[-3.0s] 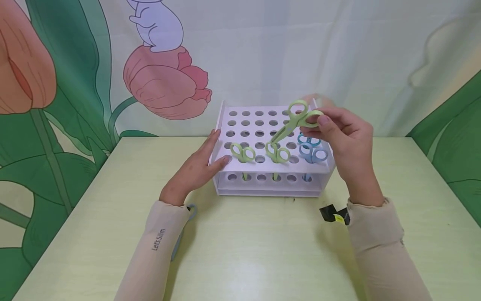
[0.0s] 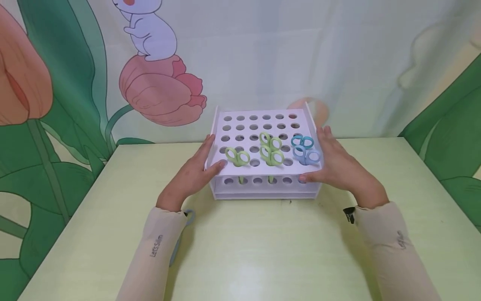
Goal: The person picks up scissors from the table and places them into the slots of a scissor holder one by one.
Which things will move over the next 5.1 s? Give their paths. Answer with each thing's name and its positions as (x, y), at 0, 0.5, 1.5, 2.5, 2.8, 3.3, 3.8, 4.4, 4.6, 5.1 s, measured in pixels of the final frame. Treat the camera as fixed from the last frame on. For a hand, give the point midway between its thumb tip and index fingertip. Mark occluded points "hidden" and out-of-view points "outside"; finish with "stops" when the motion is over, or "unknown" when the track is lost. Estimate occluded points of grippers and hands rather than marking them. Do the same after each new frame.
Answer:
light blue scissors: (184, 228) (184, 228) (184, 228) (184, 228) (184, 228) (184, 228) (179, 230) (191, 227) (193, 224) (191, 210)

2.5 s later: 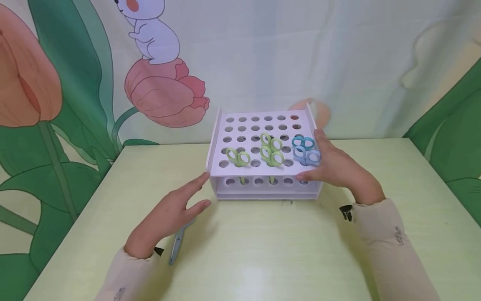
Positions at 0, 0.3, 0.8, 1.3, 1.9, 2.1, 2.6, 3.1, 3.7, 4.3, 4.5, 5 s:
light blue scissors: (180, 234) (180, 234) (180, 234) (179, 229) (191, 226) (193, 223) (191, 209) (192, 207) (197, 207) (197, 180) (199, 170) (207, 153)
left hand: (211, 184) (198, 191) (183, 202) (186, 212) (189, 217) (188, 215) (186, 199) (184, 195) (188, 192) (185, 168) (186, 158) (196, 139)

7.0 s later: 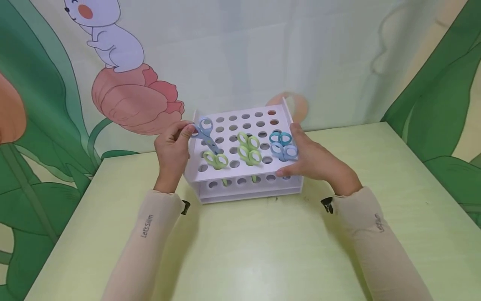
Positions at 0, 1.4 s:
light blue scissors: (207, 138) (216, 147)

